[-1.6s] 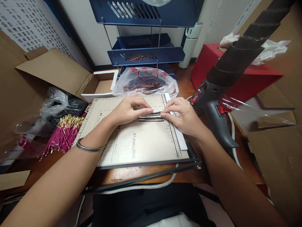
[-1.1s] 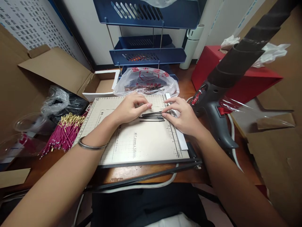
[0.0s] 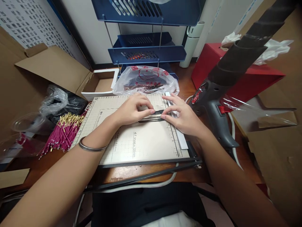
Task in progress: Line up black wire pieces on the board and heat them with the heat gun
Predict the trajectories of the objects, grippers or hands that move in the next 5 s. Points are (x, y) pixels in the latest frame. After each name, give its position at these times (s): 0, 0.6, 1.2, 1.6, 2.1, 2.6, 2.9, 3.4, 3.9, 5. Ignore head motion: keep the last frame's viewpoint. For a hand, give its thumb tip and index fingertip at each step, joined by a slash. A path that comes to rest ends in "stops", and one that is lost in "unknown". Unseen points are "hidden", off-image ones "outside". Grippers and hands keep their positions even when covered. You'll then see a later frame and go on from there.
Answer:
left hand: (156, 112)/(153, 114) (157, 111)/(158, 114) (158, 111)/(157, 114) (158, 110)/(157, 113) (159, 110)/(156, 112) (155, 110)/(150, 112) (151, 97)/(150, 105) (153, 109)/(151, 110) (151, 114)/(151, 112) (150, 116)/(152, 111)
right hand: (162, 116)/(162, 118) (160, 112)/(158, 112) (161, 111)/(159, 114) (162, 111)/(160, 114) (163, 111)/(162, 115) (165, 113)/(164, 115) (165, 114)/(163, 115) (165, 114)/(164, 116) (165, 113)/(164, 114) (162, 120)/(162, 120)

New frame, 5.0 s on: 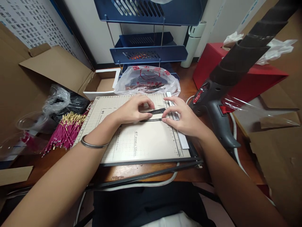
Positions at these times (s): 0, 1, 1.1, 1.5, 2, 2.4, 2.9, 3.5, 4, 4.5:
left hand: (151, 116)/(153, 110) (157, 110)/(157, 113) (157, 110)/(157, 112) (157, 110)/(157, 113) (157, 110)/(156, 113) (158, 111)/(157, 113) (160, 112)/(159, 116) (159, 111)/(159, 114) (158, 110)/(155, 114) (160, 113)/(161, 113)
right hand: (163, 120)/(163, 120) (162, 113)/(161, 111) (162, 112)/(162, 113) (163, 112)/(162, 113) (164, 112)/(162, 113) (163, 112)/(162, 114) (162, 113)/(162, 116) (166, 111)/(165, 115) stops

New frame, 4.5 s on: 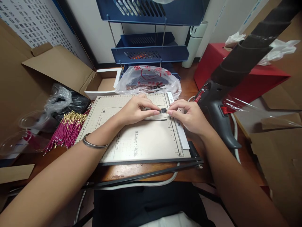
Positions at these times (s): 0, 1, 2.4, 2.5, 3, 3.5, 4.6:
left hand: (161, 113)/(161, 113) (163, 113)/(165, 112) (150, 91)/(148, 101) (150, 92)/(148, 101) (150, 93)/(148, 102) (159, 111)/(159, 112) (161, 112)/(161, 115)
right hand: (167, 111)/(167, 114) (165, 110)/(168, 116) (166, 116)/(166, 116) (166, 115)/(166, 116) (163, 118)/(165, 118) (168, 108)/(167, 110) (164, 111)/(164, 114)

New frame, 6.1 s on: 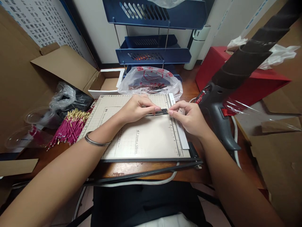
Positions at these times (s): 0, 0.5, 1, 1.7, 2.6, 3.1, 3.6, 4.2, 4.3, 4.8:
bunch of black wire pieces: (158, 112) (158, 112) (157, 113) (160, 112) (161, 112) (163, 111) stops
left hand: (163, 109)/(160, 113) (161, 107)/(158, 111) (157, 109)/(158, 106) (160, 116)/(162, 105) (174, 121)/(168, 106) (170, 123)/(163, 105) (170, 126)/(163, 109) stops
right hand: (168, 111)/(168, 114) (169, 111)/(168, 114) (167, 116)/(166, 115) (170, 109)/(168, 105) (173, 107)/(174, 98) (173, 109)/(174, 99) (167, 112)/(170, 101) (173, 107)/(168, 106) (172, 107)/(168, 108) (166, 108)/(169, 109)

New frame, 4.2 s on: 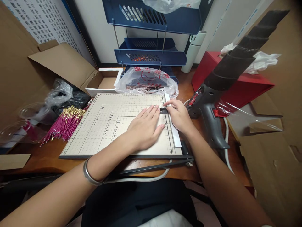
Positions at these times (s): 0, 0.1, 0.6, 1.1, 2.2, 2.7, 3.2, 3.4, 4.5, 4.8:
right hand: (168, 107)/(163, 106) (168, 107)/(163, 108) (162, 108)/(164, 108) (162, 108)/(164, 108) (163, 107)/(168, 100) (162, 107)/(167, 100) (163, 107)/(168, 100) (162, 108)/(167, 100) (169, 106)/(170, 102) (170, 105)/(170, 103)

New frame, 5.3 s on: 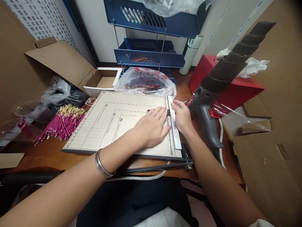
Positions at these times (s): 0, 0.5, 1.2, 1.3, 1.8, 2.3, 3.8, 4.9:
left hand: (171, 127)/(167, 111) (169, 124)/(164, 109) (168, 124)/(164, 110) (168, 124)/(164, 110) (169, 125)/(164, 109) (169, 125)/(164, 109) (91, 170)/(76, 146) (151, 137)/(146, 112)
right hand: (171, 103)/(171, 101) (167, 103)/(166, 97) (166, 99)/(166, 97) (166, 99)/(167, 97) (165, 100)/(166, 98) (166, 99)/(166, 96) (162, 107)/(159, 104) (164, 106)/(163, 102)

